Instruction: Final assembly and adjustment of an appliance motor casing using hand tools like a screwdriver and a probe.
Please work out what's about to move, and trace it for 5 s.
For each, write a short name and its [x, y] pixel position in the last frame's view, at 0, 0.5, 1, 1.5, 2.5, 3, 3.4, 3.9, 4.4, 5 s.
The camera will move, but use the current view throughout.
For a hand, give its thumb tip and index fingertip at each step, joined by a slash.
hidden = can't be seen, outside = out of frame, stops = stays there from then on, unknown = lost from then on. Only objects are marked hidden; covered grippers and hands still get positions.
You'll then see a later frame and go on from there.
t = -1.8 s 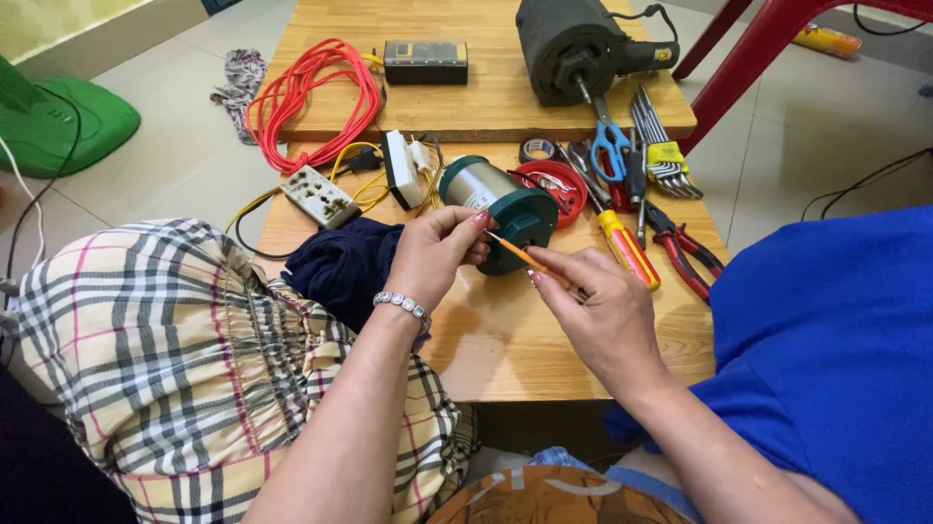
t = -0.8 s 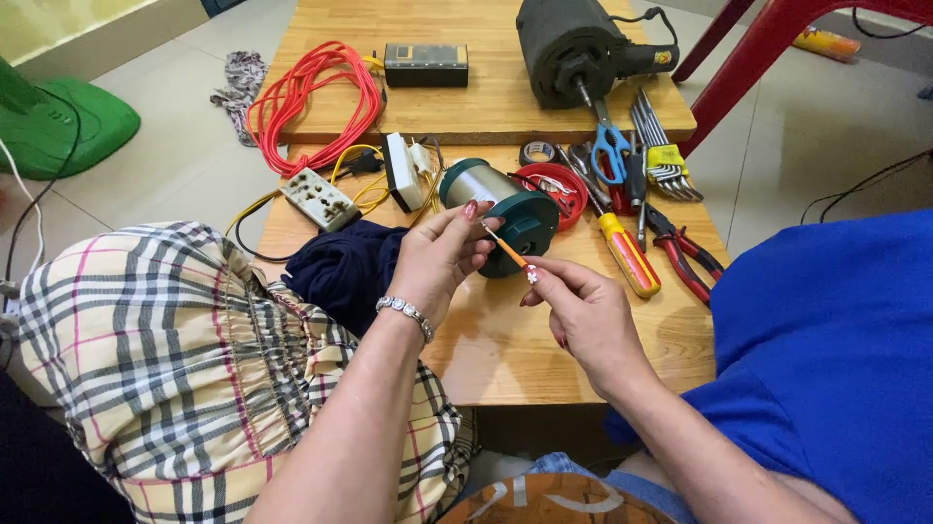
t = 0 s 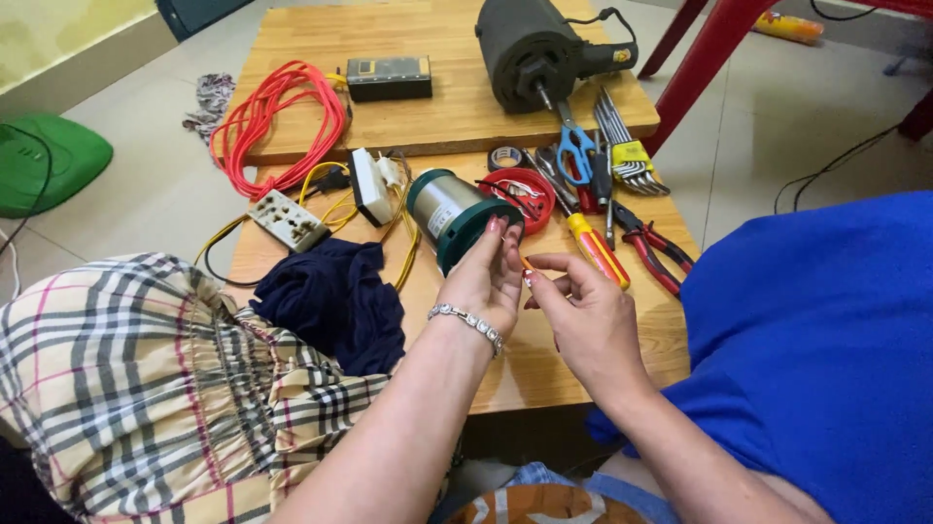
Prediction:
thin orange tester screwdriver: [528, 268] [535, 264] [536, 263] [537, 262] [532, 250] [530, 254] [567, 236] [583, 251] [566, 242] [575, 253]
left hand: [493, 224]/[498, 226] [487, 221]/[497, 221] [492, 226]/[501, 228] [494, 219]/[499, 225] [481, 218]/[502, 216] [469, 218]/[497, 220] [475, 226]/[475, 228] [446, 229]/[428, 217] [439, 267]/[430, 264] [435, 266]/[433, 258]
right hand: [537, 281]/[530, 263] [549, 277]/[535, 261] [546, 275]/[537, 257] [543, 268]/[534, 256] [546, 260]/[537, 250] [542, 260]/[534, 251] [561, 253]/[561, 239] [571, 257]/[575, 254] [551, 250]/[555, 244] [541, 268]/[551, 259]

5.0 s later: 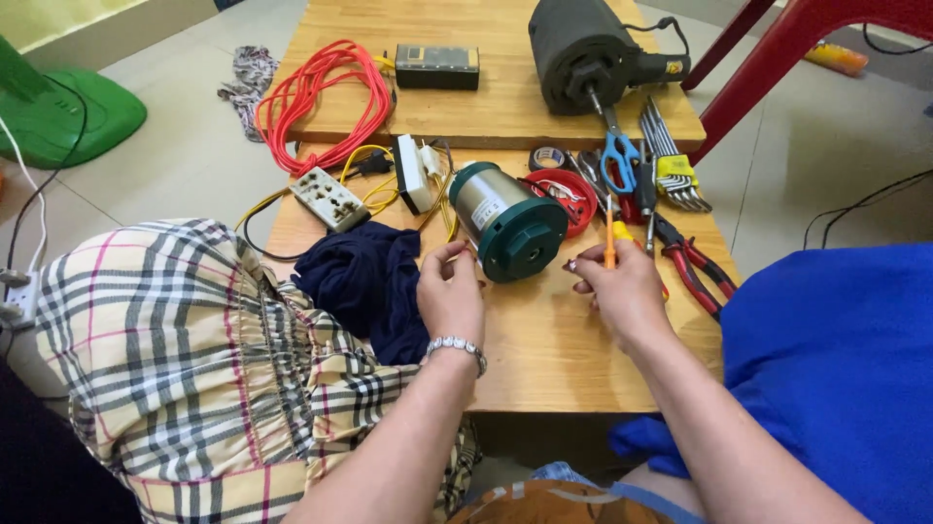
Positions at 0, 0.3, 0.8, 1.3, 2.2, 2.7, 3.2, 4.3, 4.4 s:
thin orange tester screwdriver: [609, 256] [593, 263] [585, 276] [551, 264] [521, 271] [529, 269] stops
small metal screw: hidden hidden hidden hidden [484, 230] [499, 239] stops
left hand: [466, 256]/[465, 248] [521, 252]/[515, 230] [551, 268]/[546, 249] [493, 238]/[502, 248] [475, 220]/[482, 222] [495, 227]/[494, 235] stops
right hand: [574, 267]/[583, 260] [556, 262]/[560, 252] [556, 263]/[563, 255] [533, 255]/[526, 267] [525, 288]/[512, 251] [542, 275]/[517, 238] stops

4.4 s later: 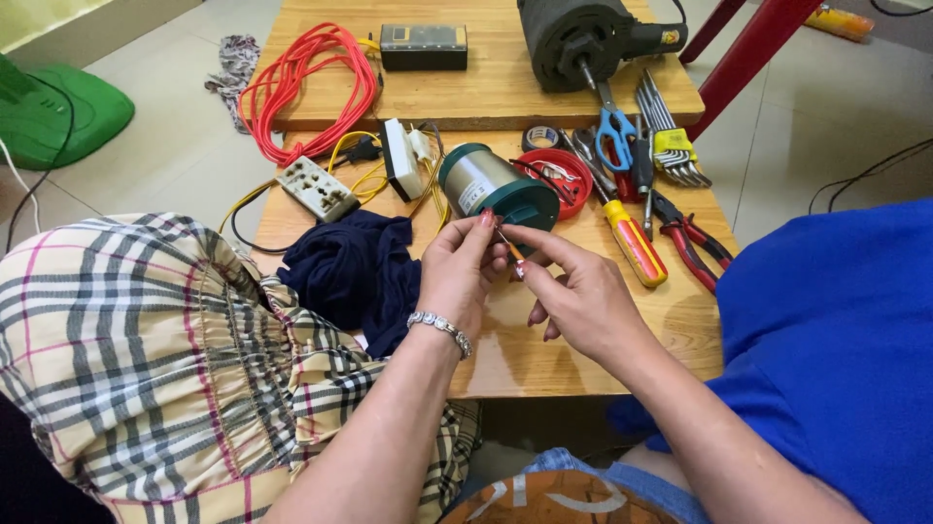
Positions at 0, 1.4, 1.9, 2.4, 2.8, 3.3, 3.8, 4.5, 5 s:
thin orange tester screwdriver: [519, 258] [544, 234] [544, 230] [543, 229] [543, 229] [567, 261] [547, 234] [565, 264] [554, 265]
small metal screw: [497, 227] [521, 205] stops
left hand: [487, 216]/[490, 224] [489, 216]/[488, 182] stops
right hand: [527, 269]/[508, 234] [553, 242]/[535, 212] [553, 237]/[531, 208] [553, 238]/[531, 208] [554, 238]/[534, 210] [548, 229]/[541, 216] [537, 245]/[543, 230] [542, 226]/[528, 234] [529, 217]/[519, 233]

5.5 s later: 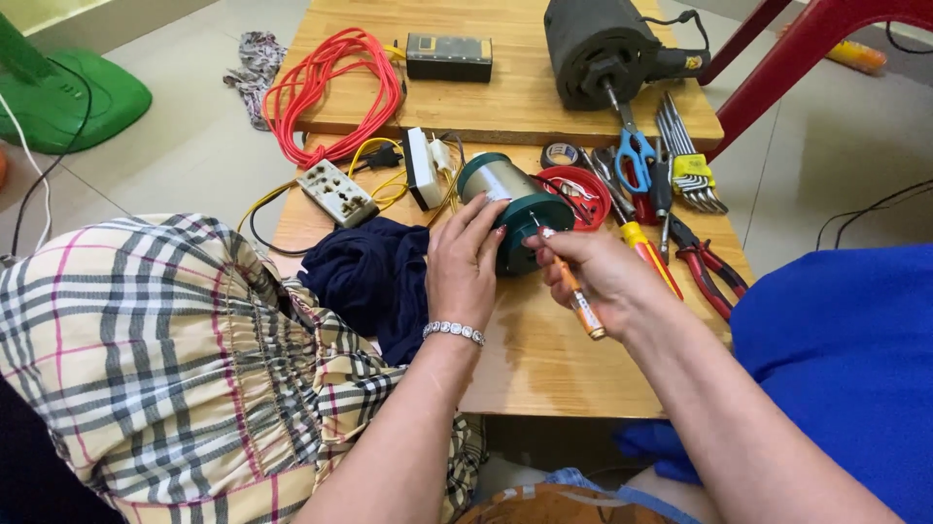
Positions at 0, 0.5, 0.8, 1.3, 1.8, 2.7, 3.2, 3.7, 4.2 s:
thin orange tester screwdriver: [570, 281] [573, 284] [568, 284] [559, 279] [574, 279] [565, 264] [580, 264] stops
left hand: [498, 227]/[507, 198] [500, 230]/[506, 198] [495, 231]/[502, 201] [511, 232]/[521, 192] [589, 284]/[588, 296] [569, 256]/[568, 283] [520, 233]/[521, 182] [514, 224]/[524, 182] [512, 223]/[522, 183]
right hand: [547, 235]/[532, 243] [549, 236]/[539, 235] [542, 232]/[529, 248] [546, 235]/[537, 242] [548, 231]/[557, 240] [589, 294]/[575, 259] [587, 289]/[586, 255] [598, 266]/[574, 270] [586, 264]/[573, 272]

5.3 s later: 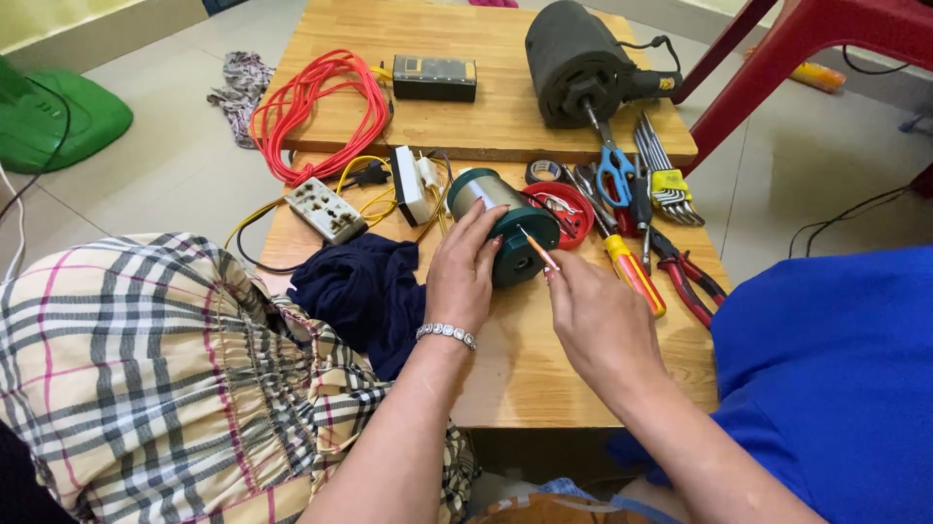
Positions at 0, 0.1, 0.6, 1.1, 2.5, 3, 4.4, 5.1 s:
thin orange tester screwdriver: [548, 261] [547, 261] [545, 262] [542, 260] [557, 280] [542, 262] [533, 256] [532, 256]
right hand: [556, 277]/[547, 261] [550, 278]/[543, 266] [550, 280]/[541, 256] [549, 268]/[545, 262] [547, 255]/[535, 256] [550, 277]/[536, 263] [540, 274]/[533, 256] [530, 266]/[536, 268]

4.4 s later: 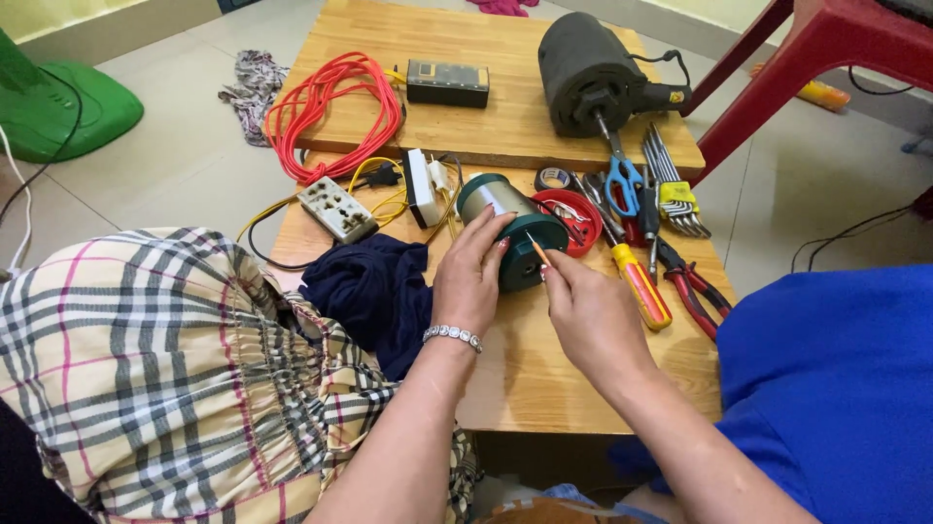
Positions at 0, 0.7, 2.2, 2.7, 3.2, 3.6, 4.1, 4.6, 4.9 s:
thin orange tester screwdriver: [544, 258] [543, 258] [594, 294] [578, 269] [577, 297] [570, 300] [567, 294] [564, 292] [555, 285]
left hand: [501, 241]/[513, 208] [499, 242]/[511, 209] [500, 253]/[472, 212] [507, 248]/[512, 221] [512, 248]/[519, 209] [509, 252]/[520, 220] stops
right hand: [550, 276]/[543, 258] [541, 268]/[546, 270] [572, 272]/[572, 252] [564, 282]/[561, 249] [579, 316]/[568, 288] [574, 317]/[562, 291] [566, 306]/[560, 283] [565, 305]/[554, 287] [563, 302]/[552, 285]

